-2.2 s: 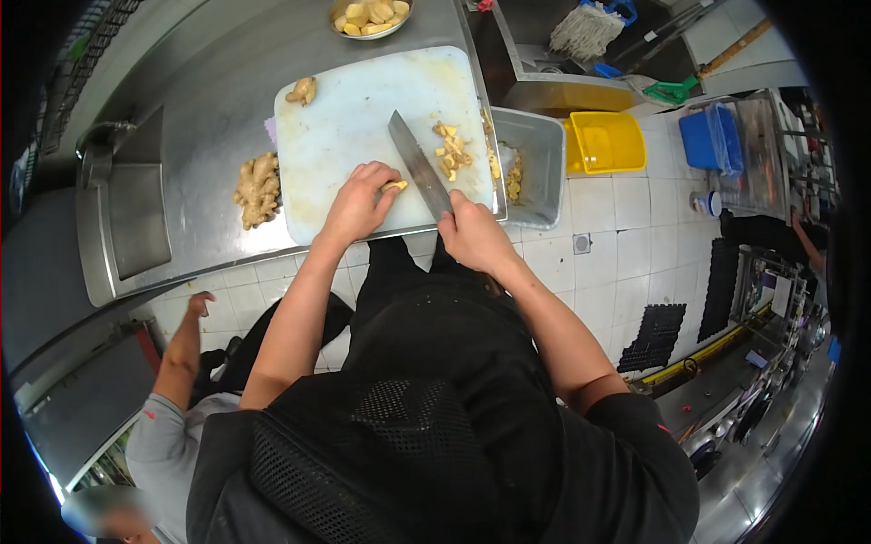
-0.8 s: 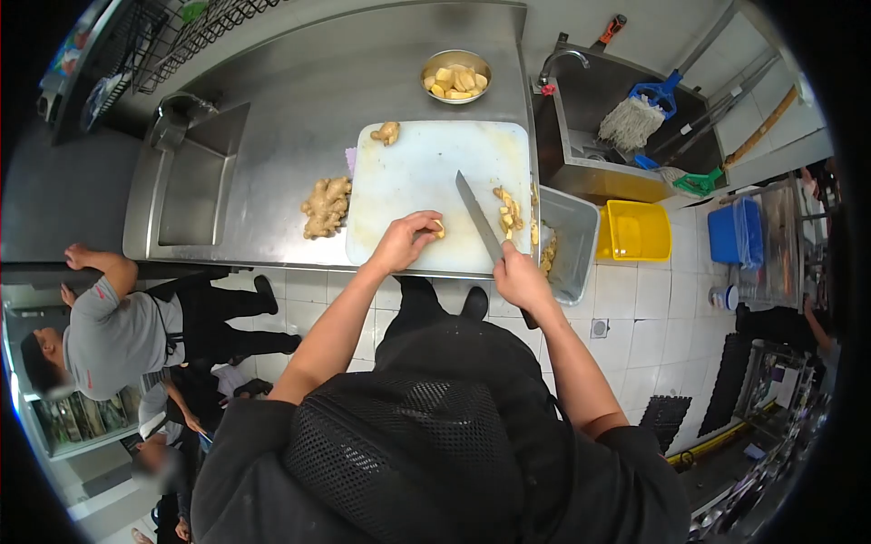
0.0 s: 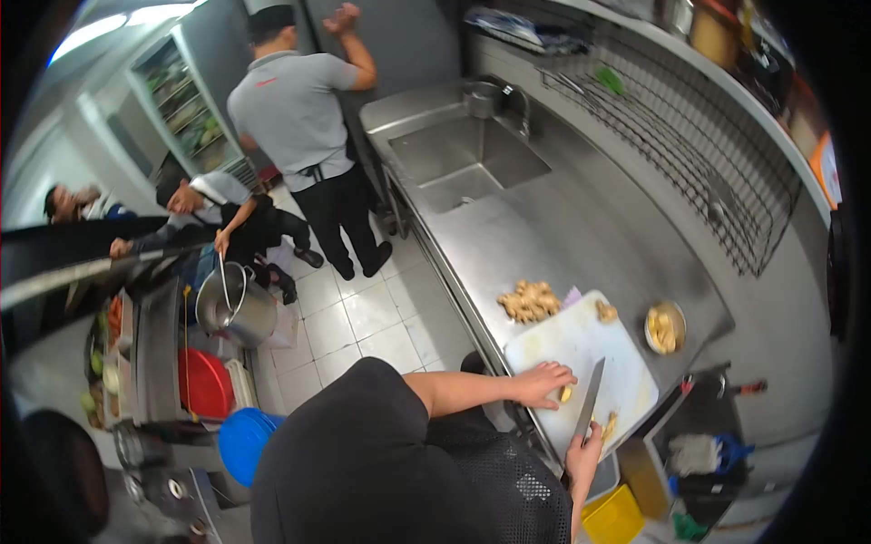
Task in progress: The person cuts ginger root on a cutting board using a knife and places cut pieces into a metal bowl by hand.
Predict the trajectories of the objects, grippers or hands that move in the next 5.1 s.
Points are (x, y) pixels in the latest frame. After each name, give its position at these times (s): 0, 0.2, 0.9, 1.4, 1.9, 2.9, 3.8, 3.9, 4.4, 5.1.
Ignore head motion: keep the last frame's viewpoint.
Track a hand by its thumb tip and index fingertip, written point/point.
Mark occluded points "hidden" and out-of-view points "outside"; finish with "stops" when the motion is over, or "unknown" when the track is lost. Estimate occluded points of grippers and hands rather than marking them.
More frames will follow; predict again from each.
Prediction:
large kitchen knife: (588, 407) (594, 402) (595, 394) (594, 395) (592, 406) (592, 406) (598, 428) (599, 432) (607, 468) (581, 403)
left hand: (552, 400)/(568, 377) (536, 347)/(541, 328) (292, 126)/(280, 102) (477, 235)/(492, 223) (559, 404)/(570, 394) (554, 404)/(565, 394) (559, 403)/(566, 394) (559, 404)/(566, 395) (562, 394)/(574, 387) (564, 394)/(571, 389)
right hand: (578, 432)/(590, 421) (584, 421)/(586, 414) (584, 414)/(590, 400) (578, 422)/(581, 408) (577, 427)/(579, 415) (591, 424)/(600, 405) (581, 449)/(581, 449) (582, 454)/(581, 455) (591, 474)/(590, 473) (563, 446)/(579, 428)

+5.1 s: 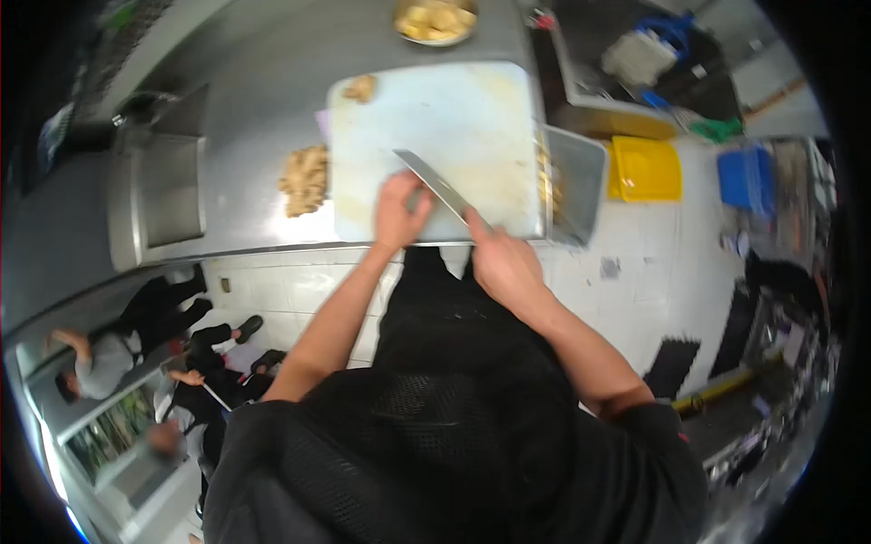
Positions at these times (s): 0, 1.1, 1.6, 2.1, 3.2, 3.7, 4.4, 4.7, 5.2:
large kitchen knife: (444, 190) (471, 195) (487, 189) (475, 183) (482, 159) (466, 142) (475, 119) (473, 126) (488, 135)
left hand: (428, 192)/(426, 180) (476, 298)/(476, 293) (479, 384)/(472, 386) (358, 358)/(328, 366) unknown
right hand: (484, 247)/(477, 210) (483, 230)/(485, 219) (498, 219)/(500, 213) (479, 216)/(492, 208) (491, 195)/(498, 179) (472, 173)/(482, 155) (479, 158)/(487, 134) (480, 167)/(482, 153) (489, 176)/(498, 162)

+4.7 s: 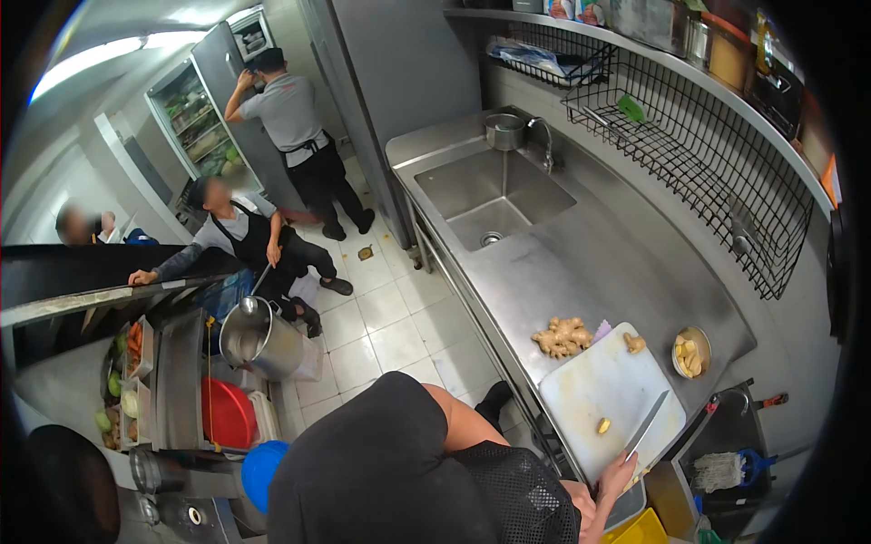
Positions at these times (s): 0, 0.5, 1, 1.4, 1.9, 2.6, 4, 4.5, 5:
large kitchen knife: (644, 428) (639, 439) (611, 448) (607, 439) (602, 444) (604, 441) (611, 442) (612, 445) (620, 443)
left hand: (580, 528)/(567, 514) (580, 522)/(568, 511) (593, 408)/(590, 406) (600, 420)/(604, 416) (597, 422)/(603, 417) stops
right hand: (622, 449)/(627, 444) (617, 457)/(623, 456) (592, 471)/(599, 465) (588, 472)/(591, 466) (580, 470)/(591, 468) (582, 470)/(591, 467) (598, 474)/(601, 467) (601, 478)/(604, 472) (618, 469)/(606, 468)

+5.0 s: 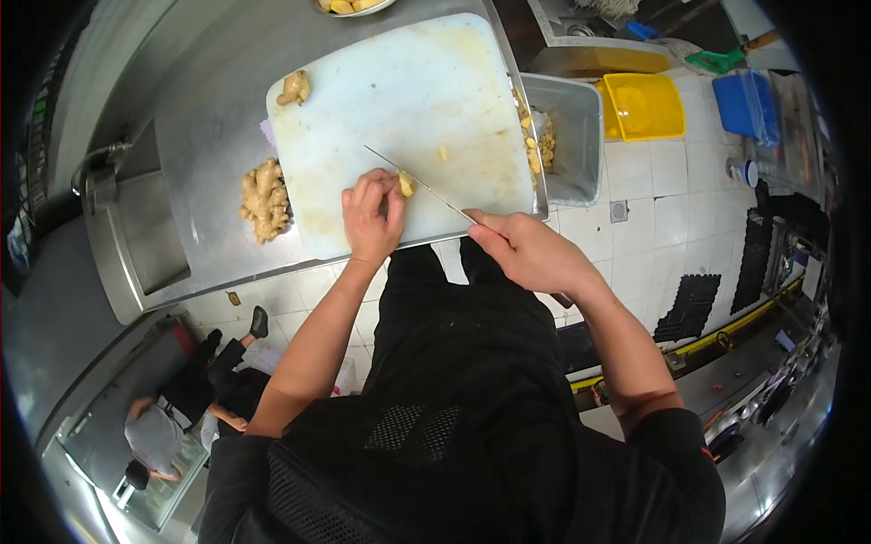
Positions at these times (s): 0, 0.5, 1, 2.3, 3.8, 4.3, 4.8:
large kitchen knife: (430, 190) (431, 191) (432, 224) (412, 174) (413, 209) (401, 198) (412, 172)
small peeled ginger piece: (406, 184) (406, 187) hidden (407, 190) hidden hidden (391, 209)
left hand: (396, 184)/(396, 183) (395, 183)/(396, 177) (401, 190)/(396, 181) (406, 188)/(400, 177) (398, 201)/(388, 189) (396, 203)/(388, 189) (394, 210)/(381, 198)
right hand: (474, 223)/(468, 223) (465, 223)/(468, 236) (469, 275)/(465, 249) (442, 209)/(438, 207) (471, 265)/(470, 237) (452, 250)/(453, 230) (456, 217)/(459, 207)

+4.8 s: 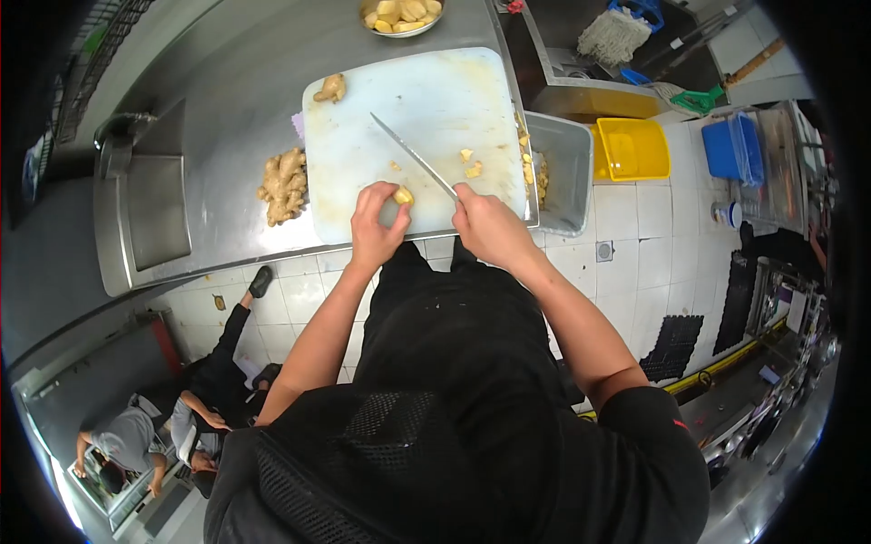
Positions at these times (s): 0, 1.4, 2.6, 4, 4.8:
large kitchen knife: (426, 166) (398, 179) (404, 183) (401, 204) (409, 191)
right hand: (459, 207)/(462, 201) (437, 218)/(435, 205) (445, 220)/(449, 215) (448, 251)/(446, 233) (433, 213)/(439, 214)

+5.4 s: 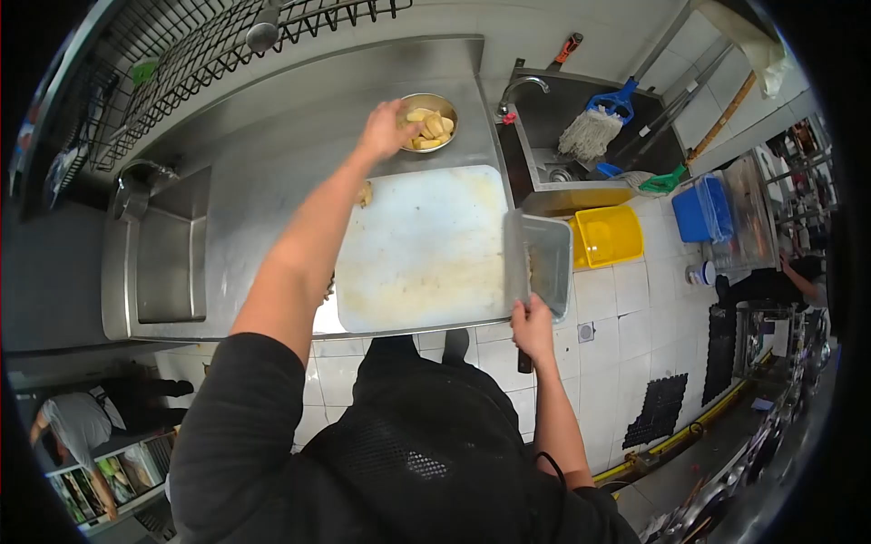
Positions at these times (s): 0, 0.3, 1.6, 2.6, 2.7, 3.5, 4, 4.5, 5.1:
large kitchen knife: (517, 267) (534, 255) (433, 258) (450, 277) (454, 290) (452, 275) (461, 302) (435, 262) (435, 232)
knobby ginger piece: (363, 194) (361, 192) (432, 285) (442, 290) (442, 289) (444, 296) (445, 296) (441, 301) hidden
left hand: (416, 117)/(403, 105) (363, 200)/(363, 184) (434, 285)/(432, 273) (433, 277)/(428, 273) (435, 278)/(432, 275) (433, 280)/(432, 277) (435, 281)/(433, 278) (432, 280)/(424, 270) (440, 267)/(425, 259)
right hand: (513, 302)/(515, 306) (530, 294)/(533, 300) (455, 294)/(458, 286) (474, 314)/(479, 307) (485, 329)/(488, 322) (478, 313)/(481, 303) (496, 343)/(495, 332) (434, 286)/(448, 258) (446, 261)/(445, 248)

